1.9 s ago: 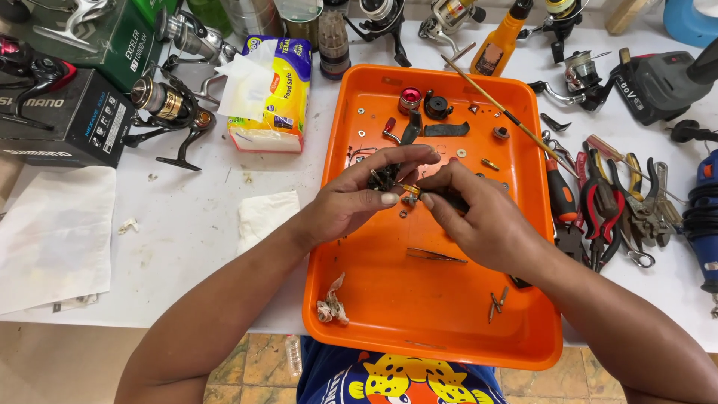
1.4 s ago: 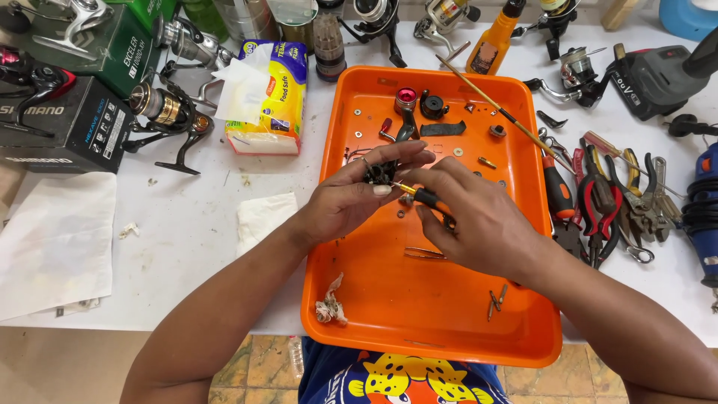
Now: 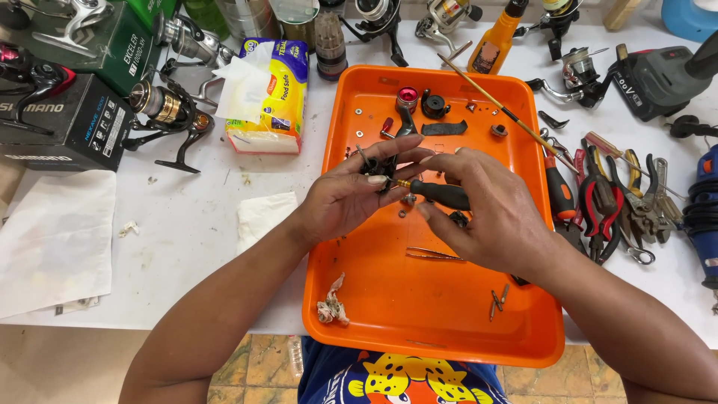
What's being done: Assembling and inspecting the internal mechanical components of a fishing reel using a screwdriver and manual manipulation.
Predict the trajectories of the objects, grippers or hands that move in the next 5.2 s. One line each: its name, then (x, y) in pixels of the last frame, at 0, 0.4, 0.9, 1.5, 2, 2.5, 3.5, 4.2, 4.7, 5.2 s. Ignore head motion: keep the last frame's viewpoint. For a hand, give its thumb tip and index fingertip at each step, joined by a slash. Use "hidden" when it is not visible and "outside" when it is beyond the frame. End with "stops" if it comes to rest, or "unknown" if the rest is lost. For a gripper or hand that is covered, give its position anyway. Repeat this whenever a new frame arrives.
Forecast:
black fishing reel body: (380, 169) (380, 167) (378, 165) (377, 162) (382, 170) (386, 176) (384, 181) (365, 160) (351, 151) (354, 150)
black and orange screwdriver: (440, 193) (436, 189) (433, 187) (432, 184) (433, 190) (430, 196) hidden (447, 185) (494, 168) (524, 177)
left hand: (381, 181)/(419, 138) (385, 179)/(416, 137) (385, 175)/(412, 133) (386, 173)/(405, 132) (395, 178)/(412, 141) (391, 175)/(414, 143) (390, 166)/(413, 142) (371, 151)/(392, 134) (353, 144)/(367, 127) (356, 144)/(371, 127)
right hand: (418, 201)/(423, 158) (431, 197)/(421, 162) (427, 197)/(418, 155) (425, 196)/(420, 150) (420, 195)/(408, 162) (417, 201)/(393, 175) (420, 188)/(398, 184) (422, 192)/(410, 170) (478, 176)/(456, 160) (518, 185)/(500, 175)

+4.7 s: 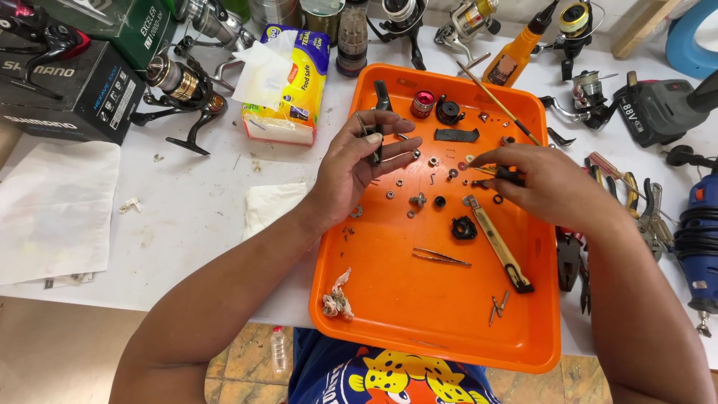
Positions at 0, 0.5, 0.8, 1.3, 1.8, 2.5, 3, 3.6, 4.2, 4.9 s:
black and orange screwdriver: (508, 176) (535, 188) (539, 198) (533, 206) (533, 205) hidden hidden hidden hidden hidden
left hand: (376, 139)/(392, 123) (380, 139)/(396, 124) (379, 140)/(396, 125) (380, 141)/(395, 125) (381, 142)/(396, 124) (380, 143)/(395, 124) (381, 142)/(395, 125) (381, 141)/(394, 124) (381, 142)/(396, 125) (378, 146)/(408, 122)
right hand: (492, 183)/(471, 165) (529, 194)/(510, 184) (534, 206)/(515, 196) (537, 211)/(511, 203) (534, 212)/(508, 200) (534, 205)/(523, 194) (536, 205)/(525, 205) (526, 202)/(524, 202) (527, 211)/(523, 205) (475, 180)/(454, 156)

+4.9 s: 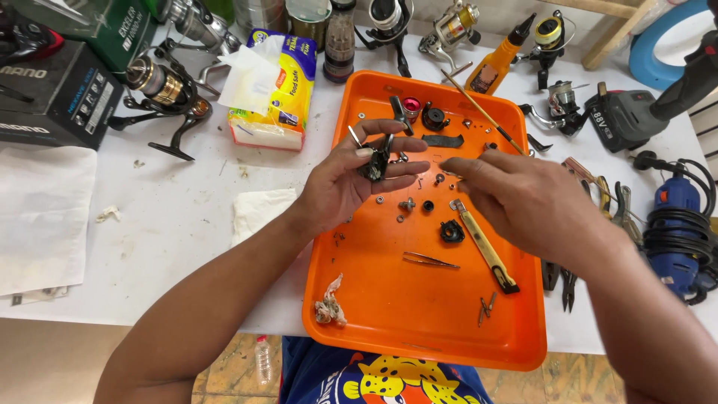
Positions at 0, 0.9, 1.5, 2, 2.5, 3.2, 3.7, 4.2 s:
black fishing reel body: (376, 164) (397, 208) (401, 199) (392, 190) (398, 192) (394, 181) (380, 169) (385, 167)
black and orange screwdriver: hidden (473, 185) (480, 180) (451, 214) (445, 219) (436, 217) (423, 206) (425, 206)
left hand: (372, 153)/(401, 129) (391, 200)/(439, 176) (406, 175)/(434, 189) (387, 154)/(413, 187) (392, 170)/(416, 190) (383, 158)/(407, 185) (360, 145)/(389, 171) (363, 150)/(390, 171)
right hand: (465, 186)/(446, 163) (449, 193)/(455, 173) (464, 181)/(468, 160) (446, 221)/(436, 198) (436, 222)/(423, 199) (428, 221)/(420, 196) (424, 211)/(404, 195) (419, 211)/(399, 190)

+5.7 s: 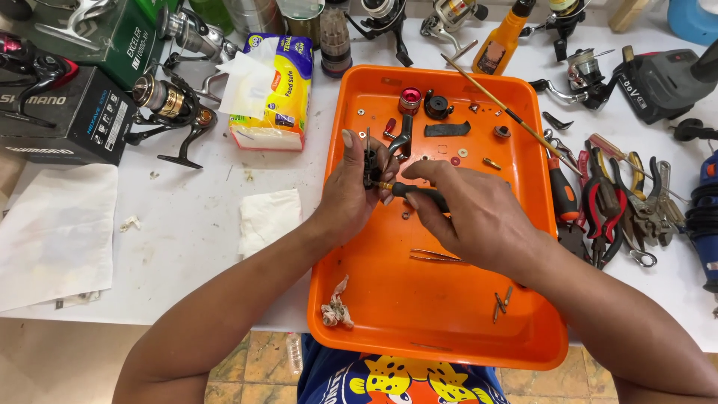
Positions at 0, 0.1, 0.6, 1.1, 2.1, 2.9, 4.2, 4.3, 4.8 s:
right hand: (413, 197)/(412, 173) (411, 201)/(408, 174) (410, 206)/(406, 169) (399, 211)/(401, 170) (406, 211)/(407, 158) (402, 215)/(401, 164) (411, 209)/(397, 164) (409, 210)/(404, 164) (413, 197)/(393, 181)

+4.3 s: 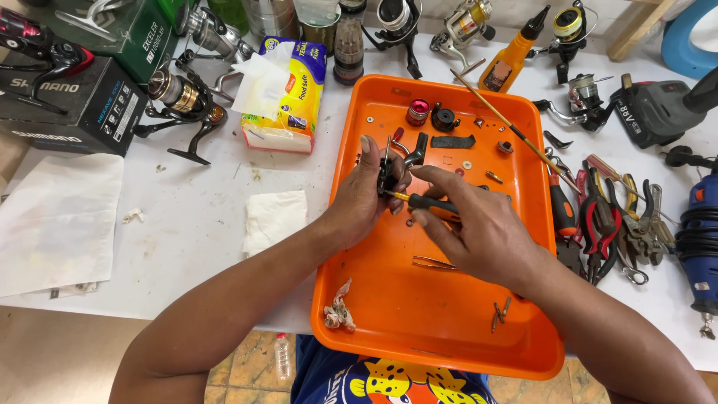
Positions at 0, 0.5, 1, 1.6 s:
black and orange screwdriver: (431, 205) (423, 201) (427, 214) (439, 225)
left hand: (362, 137)/(398, 181) (362, 142)/(404, 176) (368, 141)/(413, 175) (370, 139)/(407, 186)
right hand: (420, 216)/(416, 171) (424, 203)/(406, 186) (417, 210)/(406, 196) (421, 206)/(401, 197)

